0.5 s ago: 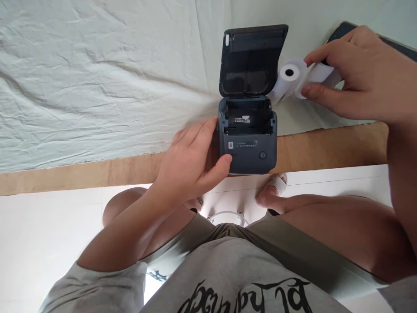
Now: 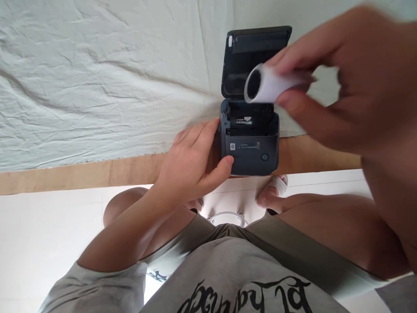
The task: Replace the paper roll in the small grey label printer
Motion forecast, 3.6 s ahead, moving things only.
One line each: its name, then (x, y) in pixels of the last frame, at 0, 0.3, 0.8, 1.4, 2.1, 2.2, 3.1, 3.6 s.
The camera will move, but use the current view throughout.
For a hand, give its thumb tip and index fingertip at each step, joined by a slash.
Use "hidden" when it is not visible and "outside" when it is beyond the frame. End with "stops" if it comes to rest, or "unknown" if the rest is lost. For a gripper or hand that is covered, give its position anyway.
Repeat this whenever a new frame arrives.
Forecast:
thin paper roll with wide black core: (275, 84) (257, 106) (246, 120) (250, 128) hidden hidden hidden hidden
left hand: (227, 155)/(224, 121) (228, 156)/(222, 121) (230, 155)/(225, 122) (236, 140)/(234, 106) (239, 148)/(229, 102) (241, 147)/(228, 104) (236, 141)/(231, 110) (241, 175)/(221, 122)
right hand: (276, 89)/(260, 68) (253, 109)/(247, 102) (257, 118)/(254, 130) (274, 111)/(268, 112) (280, 87)/(312, 118) (254, 113)/(315, 126) (255, 118)/(300, 132) (274, 125)/(249, 100)

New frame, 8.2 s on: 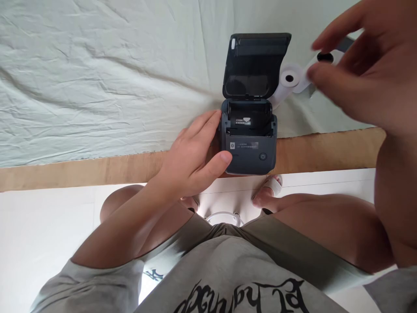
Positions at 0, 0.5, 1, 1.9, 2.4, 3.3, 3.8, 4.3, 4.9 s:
thick paper roll with small core: (286, 84) (288, 93) (292, 101) (287, 102) (287, 97) (288, 97) (290, 90) (293, 77) (257, 102)

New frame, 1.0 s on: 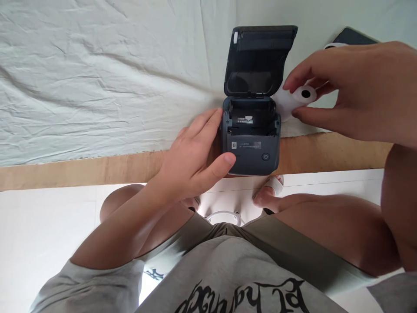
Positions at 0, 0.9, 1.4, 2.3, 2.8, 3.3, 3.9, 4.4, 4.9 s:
thick paper roll with small core: (297, 98) (291, 100) (291, 95) (292, 95) (295, 87) (299, 72) (261, 100) (254, 105) (251, 118)
right hand: (290, 108)/(285, 96) (276, 114)/(279, 89) (277, 115)/(287, 79) (277, 110)/(276, 100) unknown

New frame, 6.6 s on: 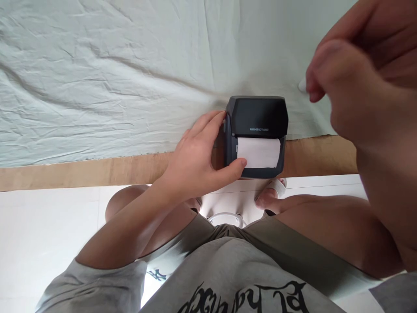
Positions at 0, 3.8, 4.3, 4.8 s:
thick paper roll with small core: hidden (255, 126) (285, 103) (341, 59)
left hand: (240, 161)/(236, 116) (238, 157)/(225, 118) (238, 155)/(230, 119) (244, 156)/(231, 117)
right hand: (293, 91)/(290, 114) (257, 124)/(261, 114) unknown

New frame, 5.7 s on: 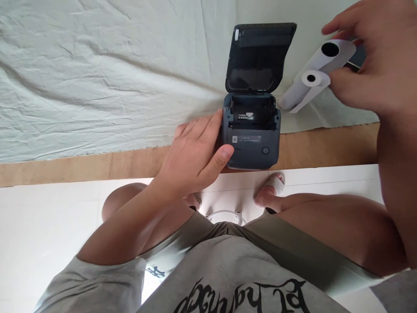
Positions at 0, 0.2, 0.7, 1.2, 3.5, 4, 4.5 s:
thin paper roll with wide black core: (324, 58) (326, 57) (328, 56) hidden (253, 128) hidden hidden
left hand: (239, 147)/(227, 112) (238, 144)/(228, 112) (238, 146)/(225, 111) (238, 149)/(228, 111) (241, 150)/(230, 115) (239, 143)/(232, 113) (237, 133)/(240, 113)
right hand: (316, 70)/(314, 32) (304, 71)/(305, 46) (305, 74)/(309, 47) unknown

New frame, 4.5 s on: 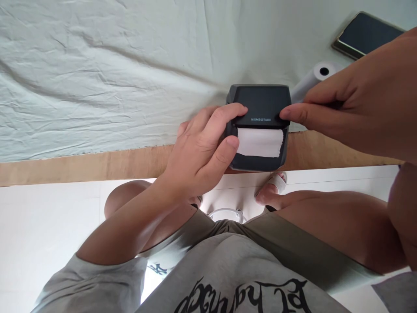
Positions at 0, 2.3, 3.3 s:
left hand: (244, 133)/(245, 110) (244, 174)/(230, 111) (250, 165)/(233, 120)

